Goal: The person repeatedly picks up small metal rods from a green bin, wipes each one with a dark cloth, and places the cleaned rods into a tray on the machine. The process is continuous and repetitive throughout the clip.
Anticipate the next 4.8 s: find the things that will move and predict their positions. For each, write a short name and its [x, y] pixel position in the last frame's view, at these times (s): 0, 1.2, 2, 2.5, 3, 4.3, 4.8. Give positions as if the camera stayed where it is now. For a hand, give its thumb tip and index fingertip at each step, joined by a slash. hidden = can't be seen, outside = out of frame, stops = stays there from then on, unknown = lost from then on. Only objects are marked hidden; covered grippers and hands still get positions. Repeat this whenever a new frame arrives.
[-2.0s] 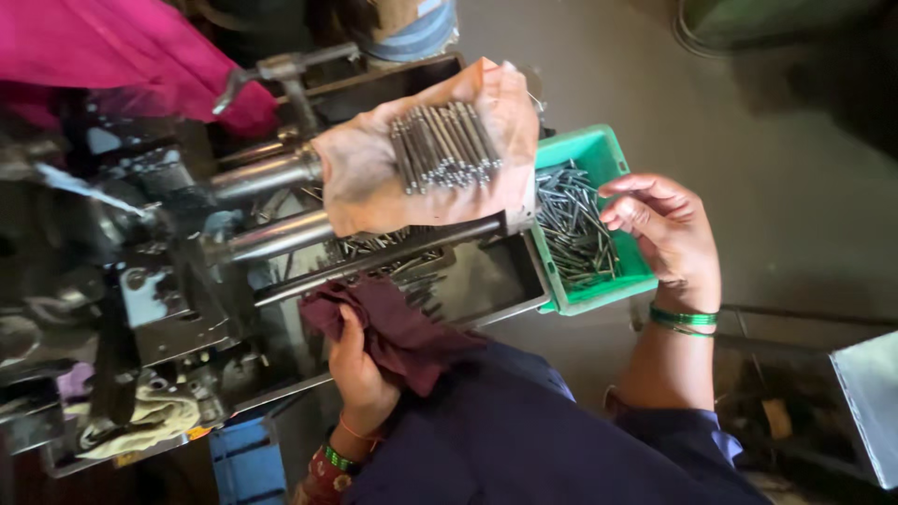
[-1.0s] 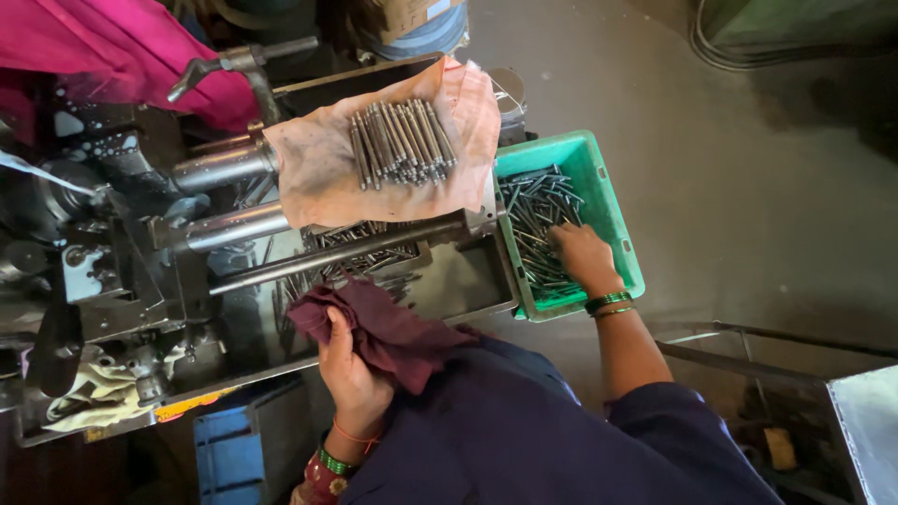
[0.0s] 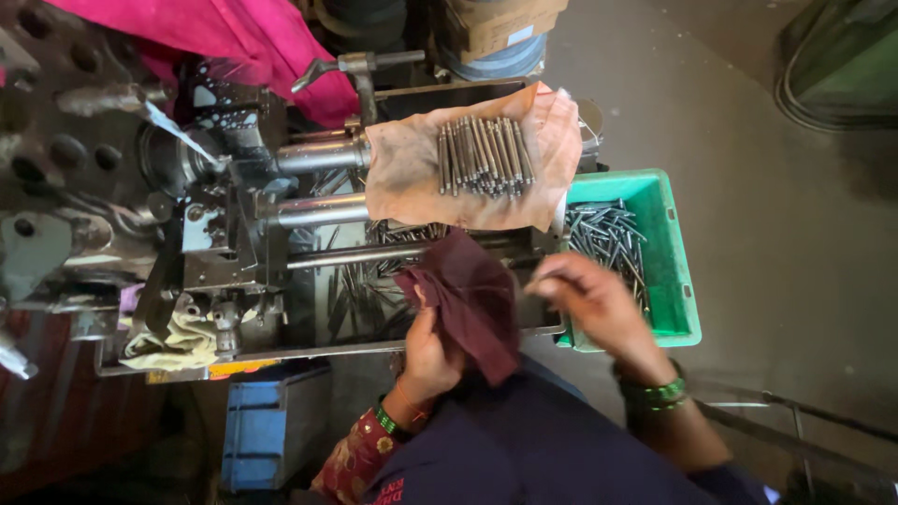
maroon cloth: [467, 299] [351, 255] [358, 269] [368, 271] [364, 291] [317, 269] [301, 280]
small metal rod: [533, 285] hidden [343, 270] [360, 261] [353, 246] [259, 281] [307, 306]
left hand: [423, 293]/[448, 271] [335, 246]/[362, 240] [338, 251]/[351, 241] [357, 254]/[362, 234] [341, 259]/[357, 250] [282, 270]/[306, 267] [269, 269]/[301, 250]
right hand: [546, 286]/[539, 279] [374, 330]/[333, 300] [359, 295]/[359, 277] [374, 273]/[366, 257] [376, 235]/[378, 233] [284, 306]/[277, 292] [309, 310]/[304, 308]

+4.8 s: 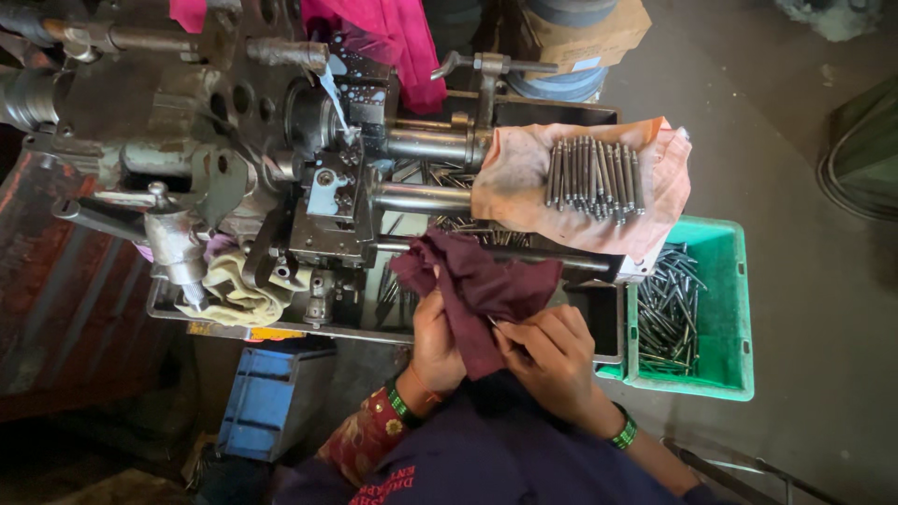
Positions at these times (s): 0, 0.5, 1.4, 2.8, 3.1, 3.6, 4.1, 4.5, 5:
maroon cloth: [477, 292] [471, 288] [487, 285] [699, 311] [686, 322] [674, 330] [509, 321] [345, 353] [298, 348]
small metal rod: [492, 321] [498, 312] [597, 303] hidden hidden hidden [599, 287] [368, 179] [305, 141]
left hand: [446, 274]/[483, 262] [432, 269]/[461, 251] [444, 265]/[482, 246] [670, 285]/[729, 297] [669, 326]/[696, 324] [666, 314]/[695, 329] [516, 323]/[536, 305] [353, 344]/[348, 314] [310, 350]/[312, 323]
right hand: [500, 326]/[507, 325] [548, 312]/[551, 302] [635, 289]/[619, 287] [678, 384]/[693, 347] [646, 444]/[631, 387] [741, 426]/[738, 374] [608, 281]/[597, 277] [370, 169]/[374, 164] [305, 141]/[324, 146]

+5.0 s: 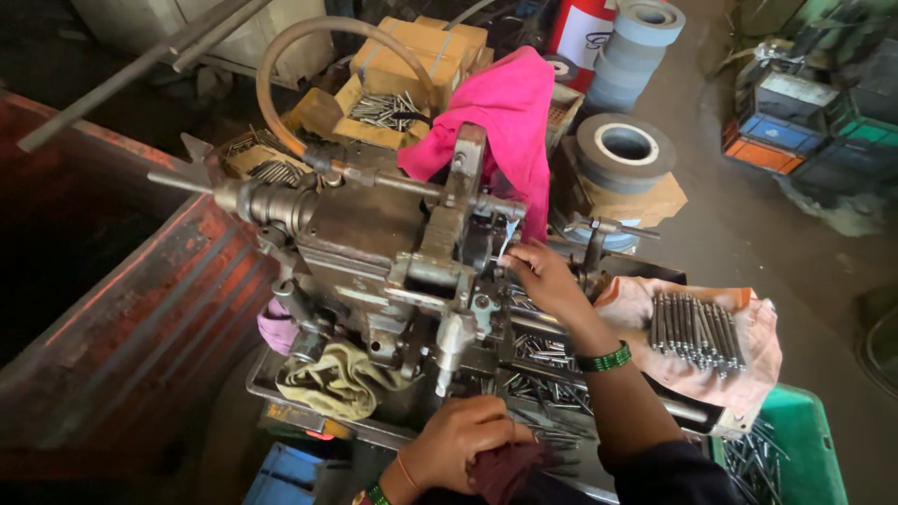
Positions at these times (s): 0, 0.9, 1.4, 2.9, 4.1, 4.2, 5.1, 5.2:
maroon cloth: [505, 469] [460, 449] [462, 436] [463, 424] [713, 487] [744, 499] [774, 502] outside
small metal rod: [498, 261] [471, 249] [511, 248] hidden hidden hidden hidden hidden
left hand: [515, 473]/[525, 443] [459, 445]/[478, 433] [458, 436]/[472, 425] [462, 420]/[471, 411] [741, 491]/[730, 469] [763, 502]/[755, 478] [748, 495]/[765, 485] [750, 503]/[765, 489]
right hand: [502, 261]/[512, 267] [482, 249]/[480, 243] [540, 245]/[533, 240] [491, 253]/[489, 237] [756, 475]/outside [791, 481]/outside outside outside

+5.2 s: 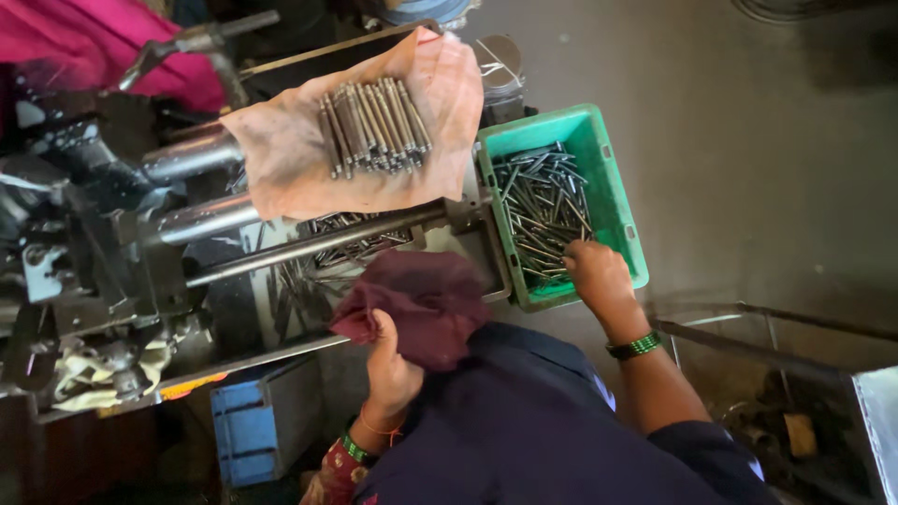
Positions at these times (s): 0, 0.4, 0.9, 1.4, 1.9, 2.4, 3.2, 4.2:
maroon cloth: [414, 304] [447, 319] [480, 350] [405, 369] [379, 364] [364, 353] [401, 338] [424, 348]
small metal rod: [582, 234] [560, 279] [487, 322] [399, 342] [364, 273] [354, 95] hidden hidden
left hand: [380, 315]/[405, 288] [441, 326]/[448, 307] [479, 360]/[487, 327] [409, 363]/[399, 340] [388, 367]/[387, 363] [371, 355]/[371, 335] [396, 333]/[389, 314] [418, 346]/[412, 328]
right hand: [565, 254]/[569, 253] [572, 270]/[567, 266] [496, 314]/[492, 312] [391, 364]/[392, 346] [380, 240]/[368, 240] [320, 85]/[327, 71] [531, 220]/[531, 217] [506, 229]/[514, 226]

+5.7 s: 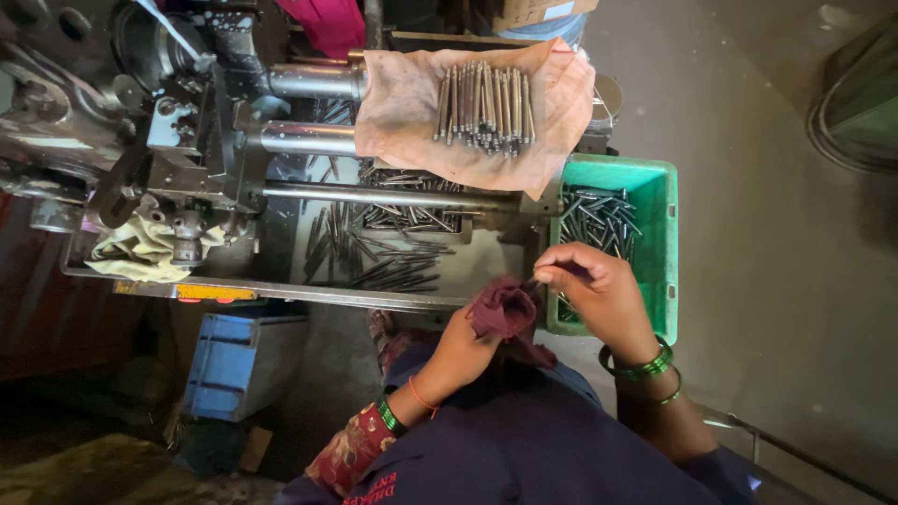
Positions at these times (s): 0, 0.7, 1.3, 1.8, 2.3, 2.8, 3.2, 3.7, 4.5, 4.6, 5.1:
maroon cloth: [505, 314] [524, 326] [482, 316] [371, 273] [144, 209] [68, 234] [104, 236] [107, 223] [144, 234] [164, 238] [137, 237]
small metal rod: [532, 282] [566, 288] [514, 279] [415, 241] [269, 106] [100, 26] [53, 17] [41, 16] [87, 25] [89, 29] [47, 19]
small metal rod: hidden [574, 291] [526, 281] [372, 234] [182, 175] [101, 218] hidden hidden hidden hidden hidden
left hand: [506, 329]/[514, 294] [524, 336]/[543, 303] [480, 326]/[494, 291] [387, 278]/[375, 239] [164, 207]/[144, 168] [72, 229]/[69, 201] [93, 221]/[114, 236] [78, 232]/[94, 228] [116, 242]/[139, 238] [134, 249]/[159, 248] [131, 241]/[150, 239]
right hand: [544, 275]/[541, 270] [558, 312]/[562, 269] [592, 258]/[606, 230] [418, 264]/[411, 246] [265, 127]/[264, 75] [114, 29]/[114, 24] [56, 21]/[67, 21] [60, 20]/[49, 13] [110, 20]/[106, 14] [104, 25]/[102, 19] [47, 18]/[83, 10]

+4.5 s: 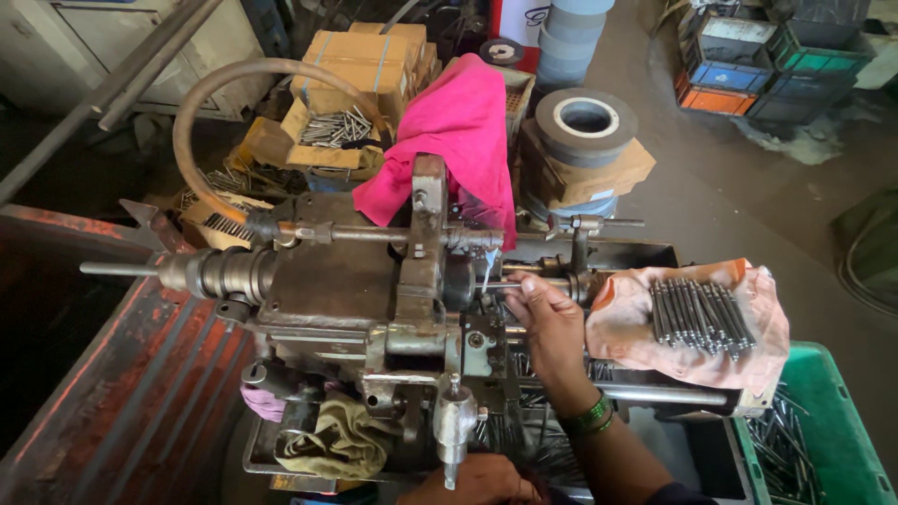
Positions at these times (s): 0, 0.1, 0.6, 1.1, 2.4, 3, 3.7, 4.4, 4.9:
maroon cloth: [544, 494] [546, 493] [533, 496] [520, 499] outside [686, 499] outside outside [787, 493]
small metal rod: [501, 285] [496, 286] [483, 285] hidden [768, 341] hidden hidden hidden hidden
left hand: [515, 504]/[535, 498] outside/[536, 504] [521, 501]/[538, 496] [520, 464]/[534, 478] outside/[665, 483] outside/[693, 484] outside [764, 484]/[775, 465] outside/[795, 474]
right hand: [531, 283]/[520, 275] [519, 285]/[505, 277] [521, 293]/[491, 270] [584, 372]/[575, 351] [777, 355]/[783, 342] [830, 418]/[829, 412] outside outside outside

